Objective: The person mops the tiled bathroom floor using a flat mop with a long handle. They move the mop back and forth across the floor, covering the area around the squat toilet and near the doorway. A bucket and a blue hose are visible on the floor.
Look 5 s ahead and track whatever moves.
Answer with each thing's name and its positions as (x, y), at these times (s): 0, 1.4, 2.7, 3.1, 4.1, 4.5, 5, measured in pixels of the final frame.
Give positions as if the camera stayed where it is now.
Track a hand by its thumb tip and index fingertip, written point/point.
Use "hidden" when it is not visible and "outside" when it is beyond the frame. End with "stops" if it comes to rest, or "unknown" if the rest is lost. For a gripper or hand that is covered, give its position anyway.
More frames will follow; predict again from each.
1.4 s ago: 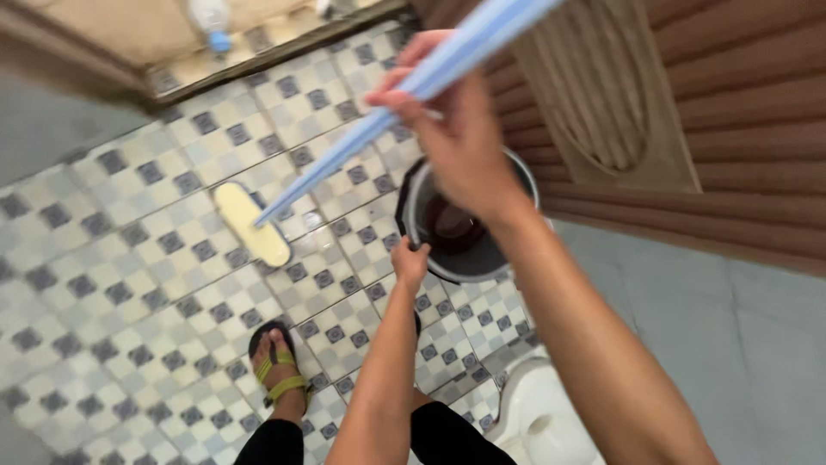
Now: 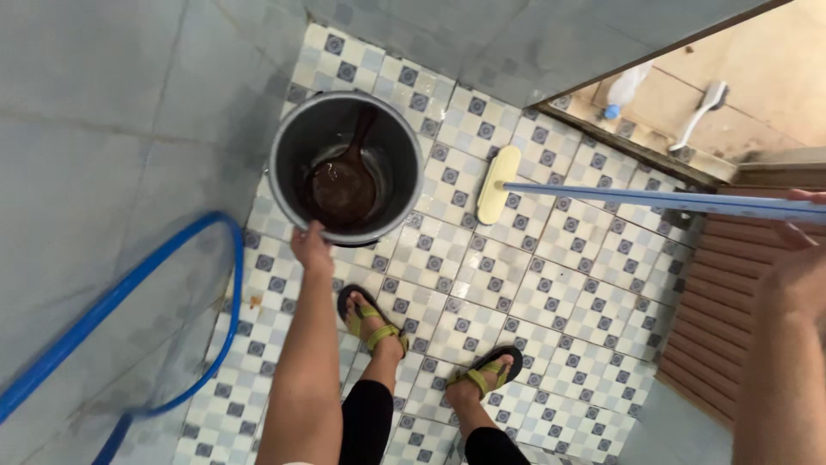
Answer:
long-handled blue mop with yellow head: (632, 198) outside outside outside outside outside outside
gray plastic bucket: (346, 169) (326, 203) stops
left hand: (318, 221)/(308, 218) outside/(291, 458) outside outside outside outside outside

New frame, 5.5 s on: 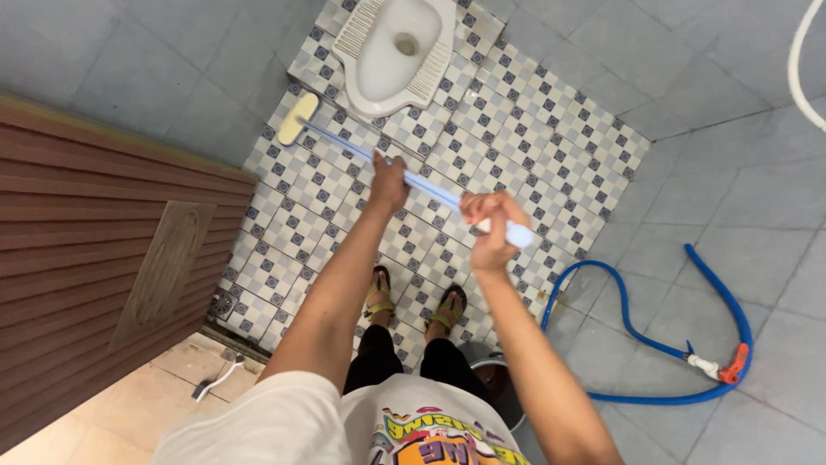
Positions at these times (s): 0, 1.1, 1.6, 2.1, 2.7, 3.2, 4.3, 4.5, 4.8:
long-handled blue mop with yellow head: (413, 180) (350, 163) (337, 94) (255, 70) (261, 44) outside outside outside (345, 8)
left hand: (411, 182)/(405, 169) (347, 147)/(341, 147) (344, 100)/(335, 92) (284, 67)/(280, 78) (280, 59)/(276, 68) (337, 52)/(314, 44) (330, 49)/(315, 41) (365, 57)/(354, 61) (368, 58)/(360, 68)
right hand: (497, 205)/(484, 213) (382, 275)/(389, 254) (290, 92)/(319, 92) (145, 101)/(169, 91) (146, 46)/(183, 40) outside outside outside outside

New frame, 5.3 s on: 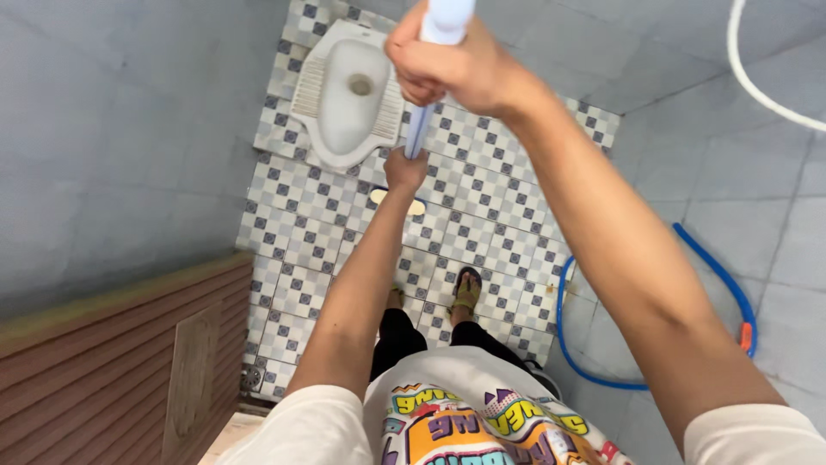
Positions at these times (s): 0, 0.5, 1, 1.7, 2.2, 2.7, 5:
long-handled blue mop with yellow head: (418, 127) (523, 137) (534, 104) (543, 29) (567, 6) outside (483, 29)
left hand: (425, 151)/(418, 155) (502, 150)/(486, 150) (504, 105)/(489, 112) (511, 70)/(497, 71) (528, 43)/(520, 41) outside (463, 79)/(457, 73)
right hand: (407, 72)/(437, 87) (623, 8)/(608, 54) outside/(665, 22) outside outside unknown

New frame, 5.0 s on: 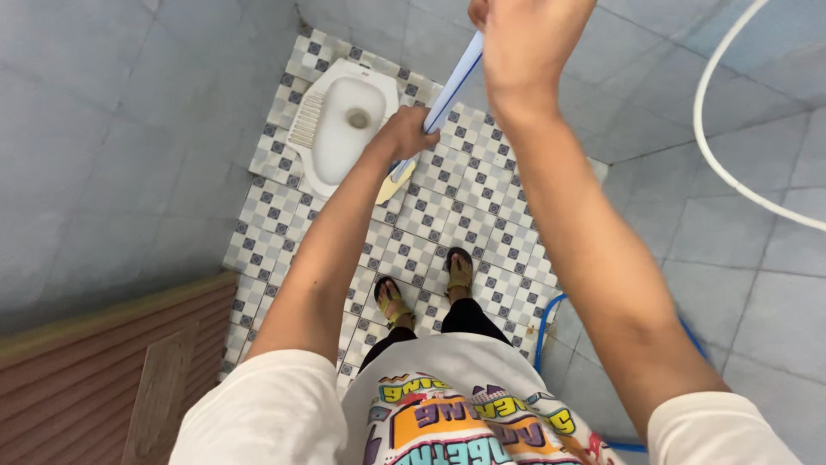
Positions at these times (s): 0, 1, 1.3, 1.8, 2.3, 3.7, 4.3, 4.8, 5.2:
long-handled blue mop with yellow head: (443, 106) (386, 130) (331, 139) (268, 124) (274, 116) outside outside outside outside
left hand: (436, 138)/(430, 131) (388, 162)/(383, 148) (333, 167)/(324, 151) (288, 155)/(274, 135) (302, 139)/(292, 139) (292, 37)/(277, 29) outside outside (460, 0)/outside
right hand: outside/(503, 6) outside/(420, 32) (323, 39)/(339, 72) (213, 87)/(234, 60) (159, 48)/(200, 17) outside outside outside outside

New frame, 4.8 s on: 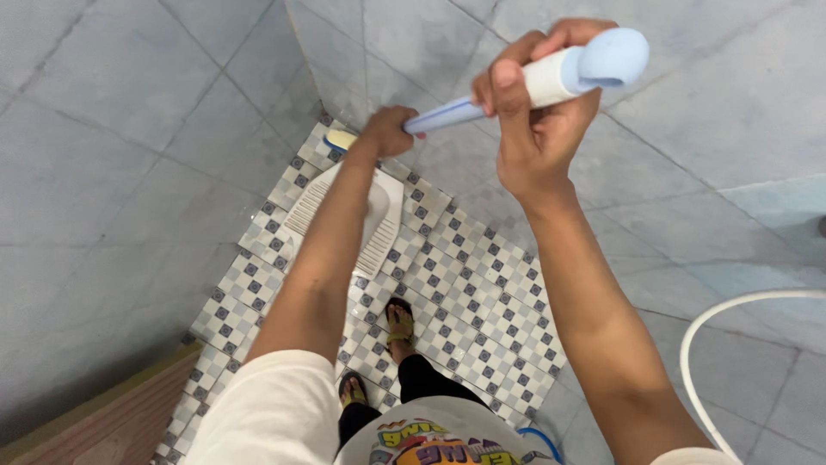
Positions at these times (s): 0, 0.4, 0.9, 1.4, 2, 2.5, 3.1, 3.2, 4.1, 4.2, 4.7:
long-handled blue mop with yellow head: (439, 118) (498, 176) (521, 376) (485, 448) outside outside outside outside outside outside outside
left hand: (413, 137)/(424, 132) (471, 184)/(475, 178) (511, 336)/(511, 317) (486, 398)/(486, 384) outside outside outside/(347, 453) outside (345, 412)/(347, 424) (336, 408)/(341, 416) (349, 423)/(346, 432)
right hand: (513, 65)/(543, 61) (606, 148)/(638, 149) outside outside outside outside outside outside outside outside outside

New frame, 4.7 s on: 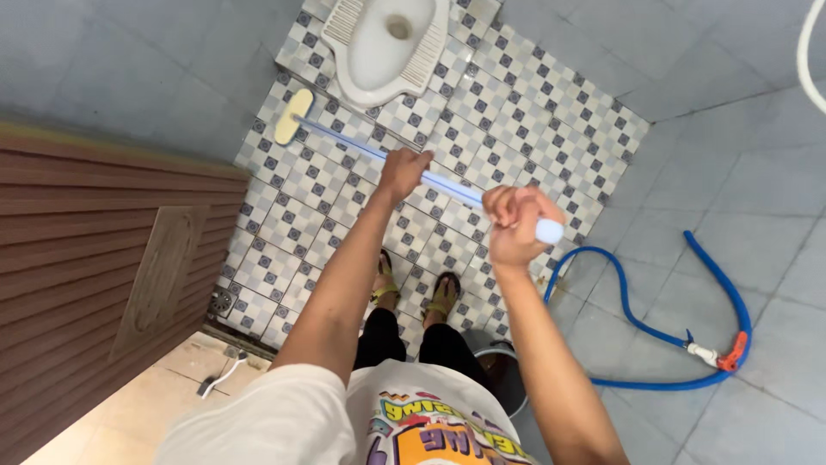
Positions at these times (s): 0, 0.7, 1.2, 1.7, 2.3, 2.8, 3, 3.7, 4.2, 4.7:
long-handled blue mop with yellow head: (432, 181) (525, 229) (531, 247) (605, 285) (630, 293) (580, 277) (599, 286) (442, 239) (405, 223) (390, 190)
left hand: (435, 154)/(428, 177) (515, 207)/(500, 223) (503, 229)/(507, 210) (576, 250)/(552, 274) (610, 263)/(580, 285) (558, 244)/(537, 264) (584, 256)/(559, 277) (439, 208)/(431, 233) (411, 191)/(391, 222) (402, 161)/(386, 191)
right hand: (533, 196)/(518, 214) (689, 254)/(667, 267) (686, 272)/(680, 276) (800, 314)/(774, 343) outside/(784, 372) (807, 373)/(719, 350) outside/(744, 365) (622, 317)/(550, 292) (562, 295)/(497, 276) (529, 255)/(477, 247)

